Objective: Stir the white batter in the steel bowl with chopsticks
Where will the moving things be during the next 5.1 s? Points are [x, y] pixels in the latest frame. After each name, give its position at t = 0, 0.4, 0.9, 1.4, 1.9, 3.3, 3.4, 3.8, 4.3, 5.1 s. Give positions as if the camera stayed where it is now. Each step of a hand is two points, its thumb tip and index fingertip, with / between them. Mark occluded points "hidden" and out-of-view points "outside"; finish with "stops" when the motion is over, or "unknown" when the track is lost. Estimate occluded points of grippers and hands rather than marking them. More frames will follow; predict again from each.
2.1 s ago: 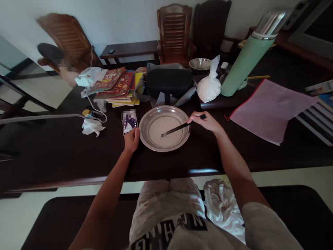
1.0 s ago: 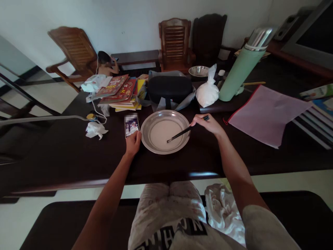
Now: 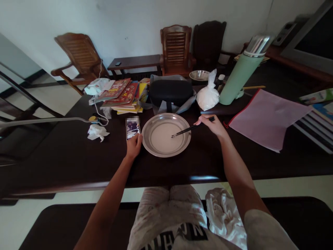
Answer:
pair of black chopsticks: [192, 128] [192, 129] [188, 133] [185, 130] [192, 126] [183, 132] [186, 128] [186, 128] [193, 127] [193, 128]
right hand: [197, 118]/[195, 125] [197, 119]/[195, 126] [194, 122]/[192, 129] [193, 123]/[190, 128] [197, 118]/[194, 125] [191, 125]/[188, 129] [193, 122]/[190, 127] [193, 122]/[190, 127] [197, 118]/[195, 125] [197, 118]/[194, 125]

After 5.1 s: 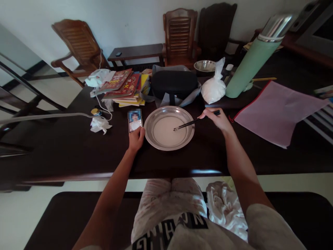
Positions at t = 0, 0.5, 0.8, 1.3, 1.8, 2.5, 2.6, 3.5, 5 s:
pair of black chopsticks: [196, 121] [194, 124] [195, 121] [196, 124] [190, 127] [198, 121] [195, 126] [186, 126] [196, 125]
right hand: [201, 111]/[197, 118] [199, 114]/[196, 121] [201, 112]/[197, 119] [201, 113]/[198, 120] [196, 118]/[193, 124] [203, 111]/[200, 120] [200, 114]/[197, 122] [197, 116]/[196, 125] [200, 114]/[198, 123]

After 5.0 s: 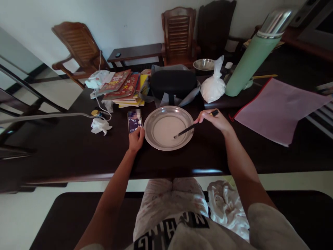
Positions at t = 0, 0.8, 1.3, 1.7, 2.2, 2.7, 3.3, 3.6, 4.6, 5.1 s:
pair of black chopsticks: [196, 124] [196, 121] [191, 125] [193, 125] [185, 124] [186, 122] [195, 121] [189, 119] [197, 122] [193, 124]
right hand: [199, 113]/[198, 122] [199, 111]/[197, 121] [196, 115]/[195, 124] [196, 114]/[195, 123] [191, 119]/[190, 125] [192, 118]/[190, 123] [199, 112]/[197, 121] [193, 116]/[191, 121] [200, 111]/[198, 120] [196, 115]/[195, 123]

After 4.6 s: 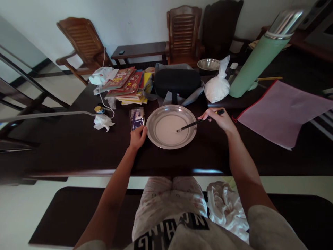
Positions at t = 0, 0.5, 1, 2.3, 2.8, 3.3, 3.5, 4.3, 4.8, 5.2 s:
pair of black chopsticks: [200, 122] [196, 124] [192, 125] [189, 125] [188, 123] [192, 120] [195, 124] [198, 122] [194, 125] [196, 123]
right hand: [204, 110]/[201, 120] [200, 114]/[198, 122] [197, 117]/[196, 124] [195, 119]/[193, 125] [194, 119]/[192, 124] [197, 115]/[194, 121] [198, 115]/[197, 123] [201, 113]/[199, 121] [198, 116]/[196, 124] [198, 115]/[197, 123]

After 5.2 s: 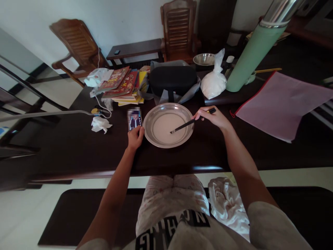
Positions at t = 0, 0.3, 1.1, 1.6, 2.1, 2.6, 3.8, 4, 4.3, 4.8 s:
pair of black chopsticks: [193, 121] [191, 117] [186, 118] [189, 117] [193, 117] [195, 119] [192, 117] [189, 122] [194, 119] [190, 122]

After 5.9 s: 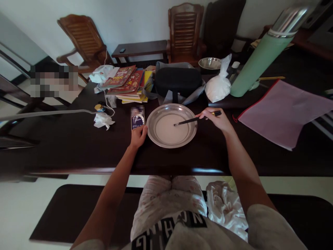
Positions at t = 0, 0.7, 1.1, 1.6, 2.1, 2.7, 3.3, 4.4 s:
pair of black chopsticks: [197, 119] [190, 122] [190, 122] [196, 121] [195, 124] [191, 122] [199, 122] [193, 120]
right hand: [201, 112]/[198, 119] [196, 118]/[194, 122] [196, 118]/[194, 123] [200, 114]/[198, 121] [199, 114]/[198, 123] [197, 117]/[195, 122] [202, 112]/[200, 121] [198, 115]/[196, 121]

